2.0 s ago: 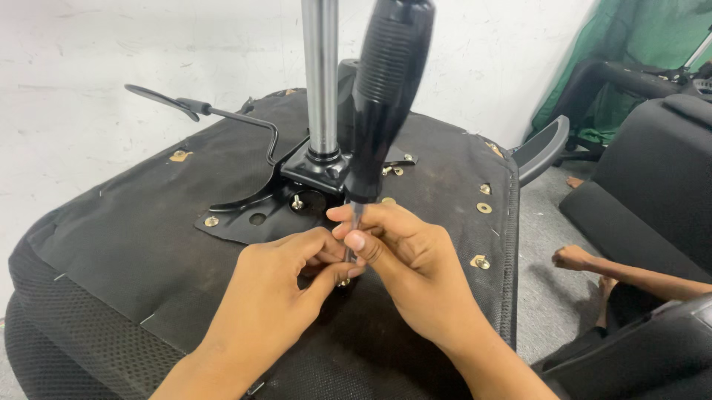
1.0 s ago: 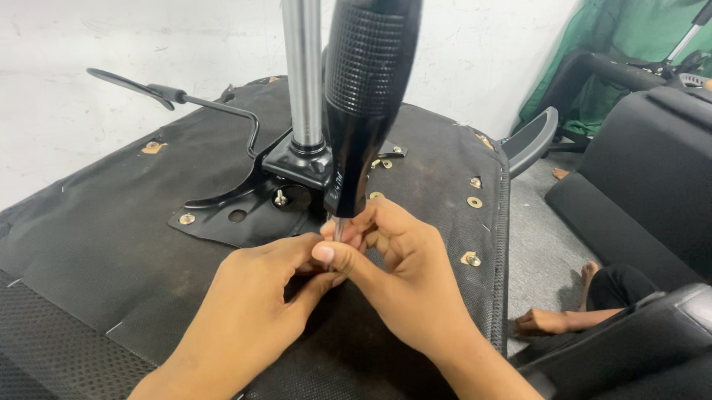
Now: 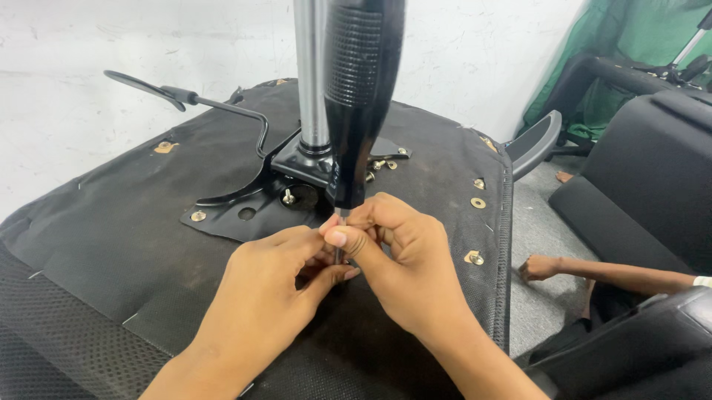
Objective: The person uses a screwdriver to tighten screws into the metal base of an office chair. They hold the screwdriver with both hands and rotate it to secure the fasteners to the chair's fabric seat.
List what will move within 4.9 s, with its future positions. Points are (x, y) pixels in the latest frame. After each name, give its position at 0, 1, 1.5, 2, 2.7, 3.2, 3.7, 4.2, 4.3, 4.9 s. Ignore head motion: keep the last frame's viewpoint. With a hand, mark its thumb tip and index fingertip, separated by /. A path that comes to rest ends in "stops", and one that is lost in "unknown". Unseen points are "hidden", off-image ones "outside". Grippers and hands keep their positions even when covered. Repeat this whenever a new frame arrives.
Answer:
black-handled screwdriver: (354, 136) (371, 133) (365, 136) (386, 137) (375, 127) (372, 132) (280, 153) (311, 143) (304, 140) (309, 130)
left hand: (344, 270)/(338, 257) (340, 270)/(346, 255) (339, 268)/(335, 252) (342, 264)/(349, 258) (348, 271)/(345, 267) (344, 279)/(347, 267) (323, 265)/(324, 251) (328, 267)/(332, 258) (334, 267)/(327, 264) (328, 263)/(315, 248)
right hand: (341, 231)/(337, 238) (339, 215)/(335, 201) (336, 219)/(355, 221) (343, 233)/(338, 224) (366, 186)/(346, 130) (359, 179)/(331, 173) (282, 214)/(284, 176) (290, 213)/(273, 162) (299, 205)/(272, 152) (302, 192)/(291, 154)

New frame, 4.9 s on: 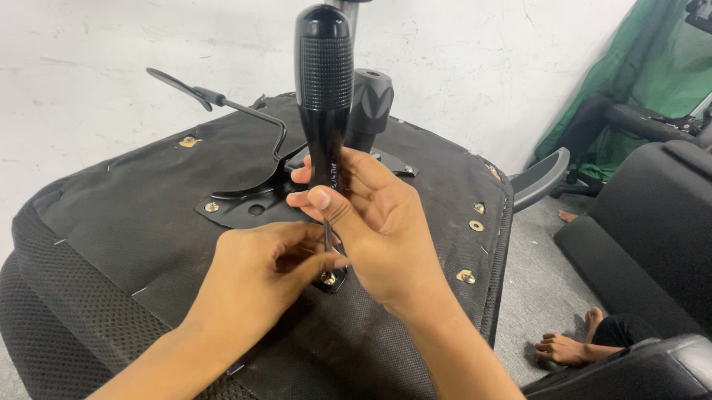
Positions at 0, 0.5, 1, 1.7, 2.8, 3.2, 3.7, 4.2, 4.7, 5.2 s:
black-handled screwdriver: (326, 136) (362, 139) (344, 138) (353, 140) (347, 136) (358, 140) (359, 140) (353, 140) stops
left hand: (330, 259)/(320, 244) (345, 257)/(345, 245) (347, 255)/(338, 248) (345, 257)/(341, 259) (344, 254)/(345, 244) (345, 257)/(344, 250) (345, 259)/(341, 258) (343, 257)/(340, 249) (341, 257)/(338, 256) (340, 252)/(334, 252)
right hand: (314, 189)/(308, 156) (360, 173)/(324, 150) (324, 192)/(323, 163) (336, 187)/(328, 162) (331, 196)/(339, 164) (355, 171)/(324, 137) (345, 192)/(331, 166) (364, 167)/(327, 141) (342, 190)/(334, 159) (337, 210)/(330, 169)

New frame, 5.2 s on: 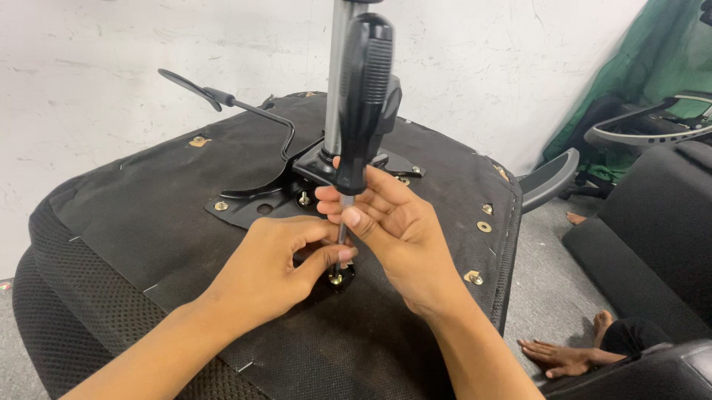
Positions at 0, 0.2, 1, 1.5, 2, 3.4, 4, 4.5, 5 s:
left hand: (349, 251)/(342, 251) (346, 255)/(341, 258) (346, 255)/(349, 245) (339, 254)/(345, 250) (353, 258)/(345, 233) (345, 251)/(349, 244) (344, 249)/(354, 250) (347, 251)/(349, 257) (338, 257)/(341, 265)
right hand: (346, 209)/(339, 169) (347, 215)/(335, 188) (333, 222)/(357, 205) (366, 191)/(337, 171) (341, 211)/(356, 182) (344, 226)/(326, 212) (340, 228)/(351, 224) (362, 184)/(329, 176) (336, 188)/(332, 169)

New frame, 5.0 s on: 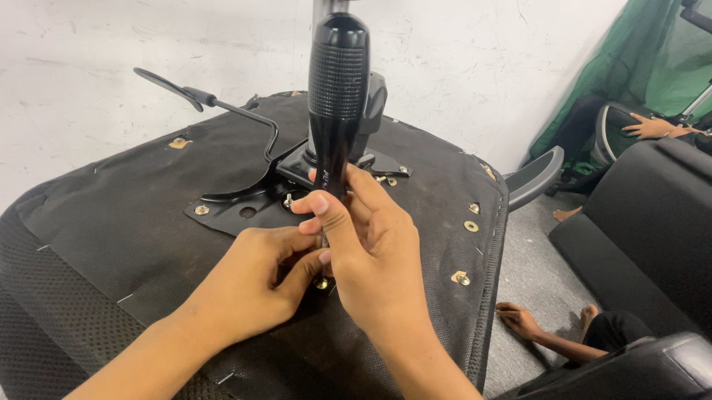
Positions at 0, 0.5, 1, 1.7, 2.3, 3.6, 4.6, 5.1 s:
black-handled screwdriver: (334, 140) (349, 143) (347, 137) (338, 141) (353, 146) (350, 145) (358, 146) (351, 144)
left hand: (323, 261)/(326, 268) (339, 256)/(335, 266) (336, 255)/(340, 247) (341, 257)/(338, 254) (334, 262)/(334, 257) (334, 262)/(333, 262) (336, 266)/(336, 257) (334, 259)/(334, 253)
right hand: (317, 191)/(314, 171) (345, 168)/(325, 139) (330, 182)/(325, 161) (331, 177)/(303, 148) (325, 197)/(326, 173) (316, 187)/(340, 160) (329, 196)/(334, 167) (339, 191)/(320, 159)

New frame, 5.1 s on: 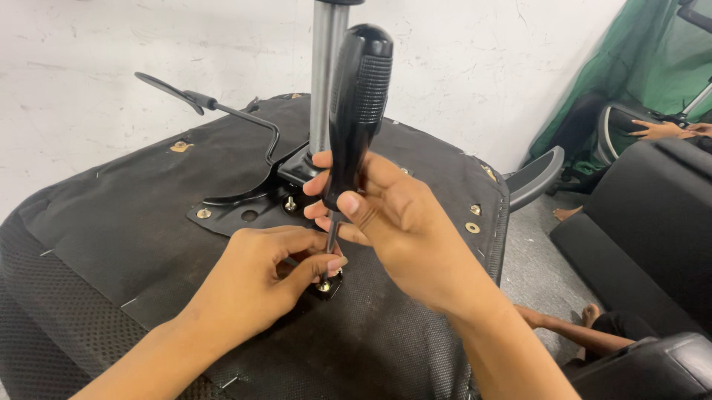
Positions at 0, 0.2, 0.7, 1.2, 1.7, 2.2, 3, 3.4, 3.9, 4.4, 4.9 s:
black-handled screwdriver: (349, 147) (341, 141) (371, 147) (354, 147) (337, 141) (323, 143) (349, 143) (339, 149) (349, 151) (358, 150) (350, 149)
left hand: (333, 262)/(333, 256) (337, 260)/(333, 258) (340, 264)/(331, 256) (338, 264)/(319, 261) (335, 266)/(328, 255) (339, 269)/(310, 258) (337, 263)/(332, 258) (339, 264)/(315, 260) (338, 271)/(329, 253) (339, 267)/(328, 258) (340, 272)/(319, 258)
right hand: (337, 195)/(318, 162) (329, 198)/(318, 161) (349, 187)/(351, 165) (363, 147)/(317, 160) (332, 151)/(320, 164) (351, 161)/(307, 160) (337, 185)/(321, 170) (347, 181)/(327, 167) (352, 181)/(340, 166) (350, 182)/(322, 184) (359, 176)/(327, 172)

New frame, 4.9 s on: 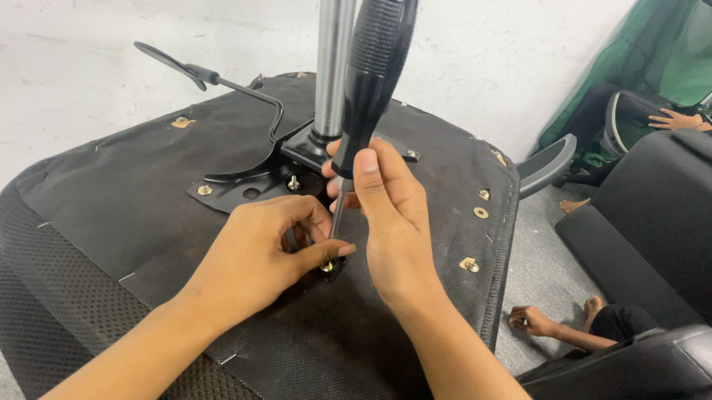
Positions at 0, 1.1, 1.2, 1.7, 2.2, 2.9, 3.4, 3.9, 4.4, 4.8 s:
black-handled screwdriver: (359, 122) (366, 121) (352, 120) (352, 121) (352, 119) (340, 119) (336, 120) (349, 121) (332, 122) (342, 122)
left hand: (345, 252)/(322, 238) (341, 250)/(335, 242) (344, 251)/(328, 237) (342, 257)/(315, 250) (339, 248)/(329, 248) (337, 247)/(329, 240) (340, 255)/(321, 240) (335, 250)/(323, 240) (344, 257)/(319, 242) (338, 244)/(340, 238)
right hand: (369, 150)/(334, 146) (341, 160)/(339, 140) (345, 161)/(345, 127) (327, 168)/(329, 146) (334, 162)/(323, 131) (343, 165)/(333, 145) (327, 176)/(321, 154) (333, 166)/(325, 143) (349, 174)/(328, 145) (328, 186)/(342, 142)

